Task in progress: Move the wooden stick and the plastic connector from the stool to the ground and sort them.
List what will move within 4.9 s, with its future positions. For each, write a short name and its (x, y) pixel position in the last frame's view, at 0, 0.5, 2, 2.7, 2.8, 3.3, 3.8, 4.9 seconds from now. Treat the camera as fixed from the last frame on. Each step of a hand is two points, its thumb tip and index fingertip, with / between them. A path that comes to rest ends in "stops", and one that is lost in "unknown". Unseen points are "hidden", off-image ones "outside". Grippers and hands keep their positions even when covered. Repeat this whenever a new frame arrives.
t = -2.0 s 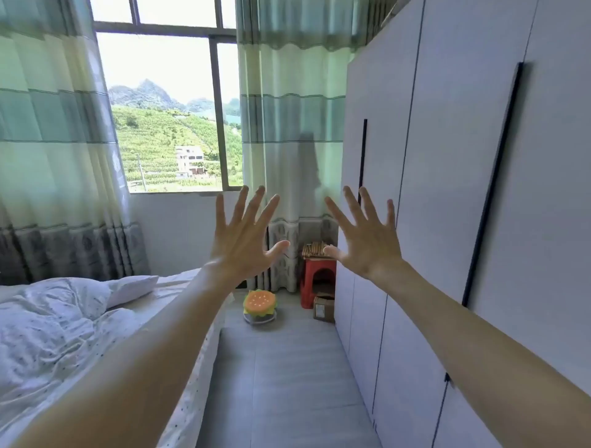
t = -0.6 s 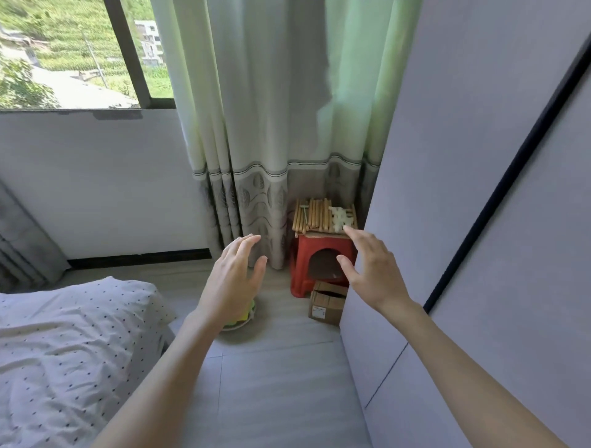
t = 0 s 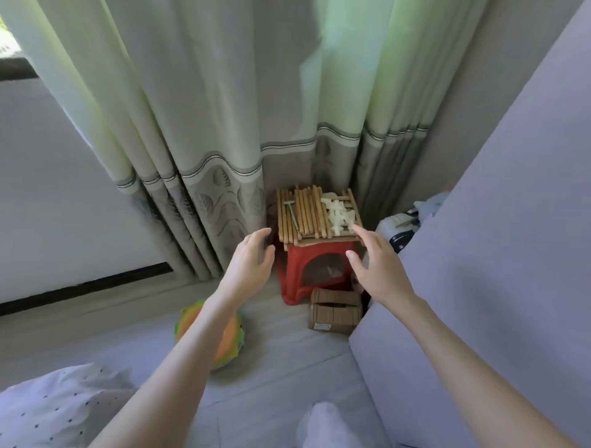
wooden slatted shelf panels: (320, 218) (320, 218) (315, 217) (300, 235) (300, 244) (301, 306) (317, 401) outside
bundle of wooden sticks: (303, 213) (303, 213) (298, 214) (283, 225) (284, 232) (289, 283) (321, 368) (296, 447)
small teal mallet: (292, 212) (292, 212) (286, 216) (269, 220) (270, 225) (277, 270) (315, 344) (304, 434)
bunch of white plastic connectors: (339, 214) (339, 214) (336, 220) (321, 253) (321, 264) (314, 342) outside outside
left hand: (271, 245)/(269, 225) (284, 187)/(285, 182) (275, 208)/(282, 212) (264, 204)/(272, 212) (266, 209)/(272, 218) (281, 250)/(282, 264) (332, 330)/(327, 338) (317, 438)/(309, 438)
right hand: (348, 249)/(353, 223) (339, 185)/(344, 176) (358, 208)/(348, 220) (353, 257)/(341, 261) (352, 272)/(338, 273) (347, 372)/(332, 359) outside outside

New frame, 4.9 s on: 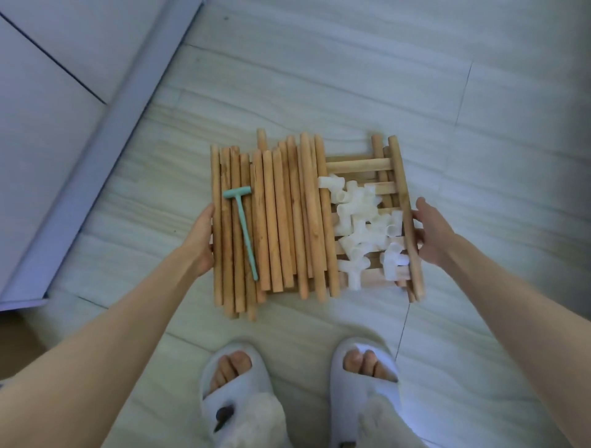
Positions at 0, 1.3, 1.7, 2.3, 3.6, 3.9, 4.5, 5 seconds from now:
bundle of wooden sticks: (274, 222) (280, 212) (282, 211) (280, 214) (279, 212) (273, 212) (286, 214) (280, 214)
small teal mallet: (245, 226) (253, 213) (252, 200) (259, 213) (147, 206) (148, 223) stops
bunch of white plastic connectors: (366, 228) (366, 215) stops
left hand: (224, 203)/(240, 214) (251, 218)/(232, 199) (269, 213)/(240, 191) (275, 195)/(246, 191) (156, 215)/(149, 198) (220, 190)/(222, 173) (283, 182)/(263, 185) (288, 183)/(276, 183)
right hand: (417, 199)/(397, 214) (313, 209)/(326, 206) (300, 201)/(326, 203) (282, 217)/(289, 206) (281, 217)/(309, 206) (282, 212)/(300, 213) (304, 211)/(293, 207) (289, 198)/(280, 205)

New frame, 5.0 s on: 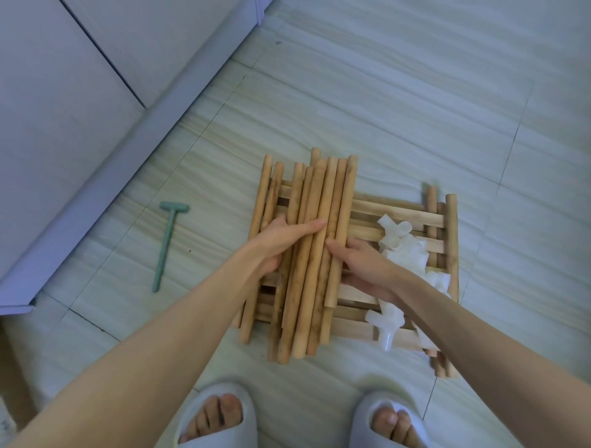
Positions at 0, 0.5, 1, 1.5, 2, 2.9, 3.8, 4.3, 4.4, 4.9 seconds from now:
bundle of wooden sticks: (312, 254) (235, 195) (179, 173) (164, 152) (165, 186) (175, 193) (192, 250) stops
left hand: (329, 223)/(309, 217) (234, 178)/(234, 162) (169, 216)/(156, 159) (155, 189)/(148, 149) (174, 227)/(160, 182) (175, 217)/(163, 176) (192, 226)/(184, 217) (172, 228)/(160, 213) (170, 226)/(163, 214) (180, 217)/(174, 221)
right hand: (326, 239)/(313, 244) (239, 206)/(232, 188) (178, 227)/(170, 211) (154, 209)/(154, 183) (152, 240)/(158, 208) (153, 236)/(154, 215) (199, 246)/(209, 246) (202, 245)/(219, 240) stops

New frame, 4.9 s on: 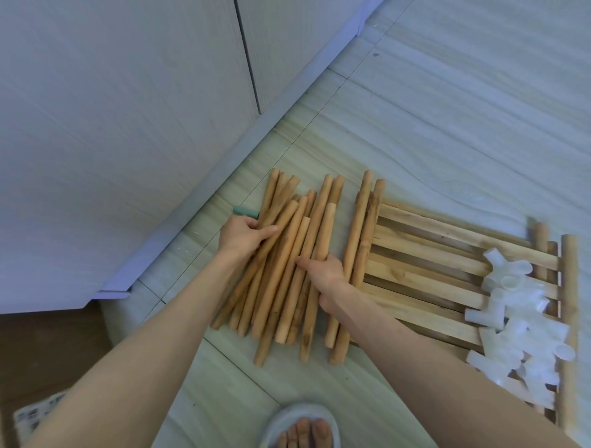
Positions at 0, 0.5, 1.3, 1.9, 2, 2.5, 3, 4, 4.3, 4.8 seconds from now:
bundle of wooden sticks: (282, 261) (279, 262) (268, 261) (268, 260) (267, 259) (261, 257) (261, 248) (256, 255) (259, 255) (261, 260)
left hand: (276, 224)/(267, 228) (265, 237)/(243, 222) (283, 264)/(282, 252) (299, 271)/(286, 255) (296, 271)/(283, 258) (302, 270)/(277, 256) (299, 268)/(278, 260) (236, 260)/(222, 254) (253, 260)/(237, 249) (256, 258)/(237, 236)
right hand: (298, 257)/(309, 254) (297, 258)/(321, 256) (295, 260)/(296, 262) (311, 255)/(295, 257) (311, 256)/(296, 258) (323, 258)/(312, 261) (325, 249)/(308, 251) (267, 281)/(264, 247) (283, 278)/(283, 247) (295, 276)/(303, 246)

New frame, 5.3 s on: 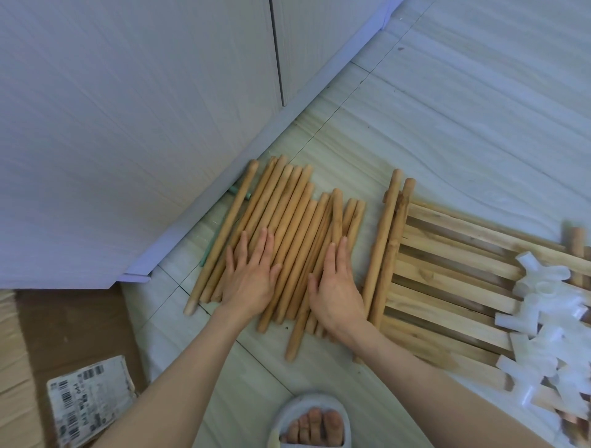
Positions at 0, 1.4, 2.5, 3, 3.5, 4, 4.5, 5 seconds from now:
bundle of wooden sticks: (280, 249) (286, 249) (275, 248) (279, 245) (280, 244) (276, 245) (274, 245) (270, 239)
small teal mallet: (220, 226) (226, 214) (302, 271) (307, 273) (303, 281) (251, 302) (254, 268) (250, 226)
left hand: (277, 259)/(267, 229) (211, 241)/(211, 226) (277, 299)/(282, 298) (305, 304)/(312, 310) (299, 312)/(306, 316) (264, 336)/(272, 334) (268, 296)/(279, 291) (236, 258)/(232, 244)
right hand: (311, 268)/(335, 236) (328, 275)/(340, 239) (335, 267)/(356, 237) (356, 276)/(362, 249) (339, 279)/(353, 257) (336, 286)/(344, 264) (338, 299)/(338, 281) (327, 286)/(327, 269)

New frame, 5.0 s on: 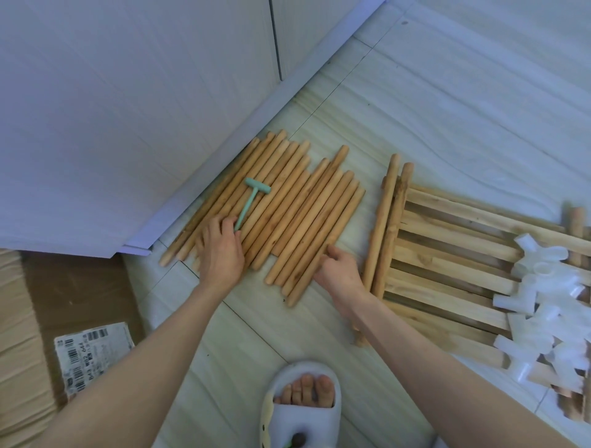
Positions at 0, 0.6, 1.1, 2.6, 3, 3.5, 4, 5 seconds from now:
small teal mallet: (248, 202) (233, 209) stops
bunch of white plastic connectors: (544, 305) (544, 305) (544, 305) (548, 207) (429, 143) (410, 119) stops
bunch of white plastic connectors: hidden hidden hidden (491, 185) (375, 124) (380, 114) stops
pair of white plastic connectors: hidden hidden hidden (448, 271) (448, 271) (448, 271) (458, 274) (420, 171)
few white plastic connectors: hidden hidden hidden (589, 344) (589, 344) (589, 344) (589, 344) (558, 228)
left hand: (234, 232)/(231, 219) (295, 220)/(285, 192) (460, 291)/(476, 239) (496, 202)/(480, 167) (386, 127)/(363, 112) (391, 131)/(390, 104) (491, 305)/(495, 251) (454, 163)/(446, 160)
right hand: (322, 260)/(324, 245) (338, 247)/(328, 252) (538, 308)/outside (528, 220)/(550, 186) (427, 122)/(432, 122) (477, 162)/(462, 165) (514, 336)/(548, 300) (499, 201)/(501, 194)

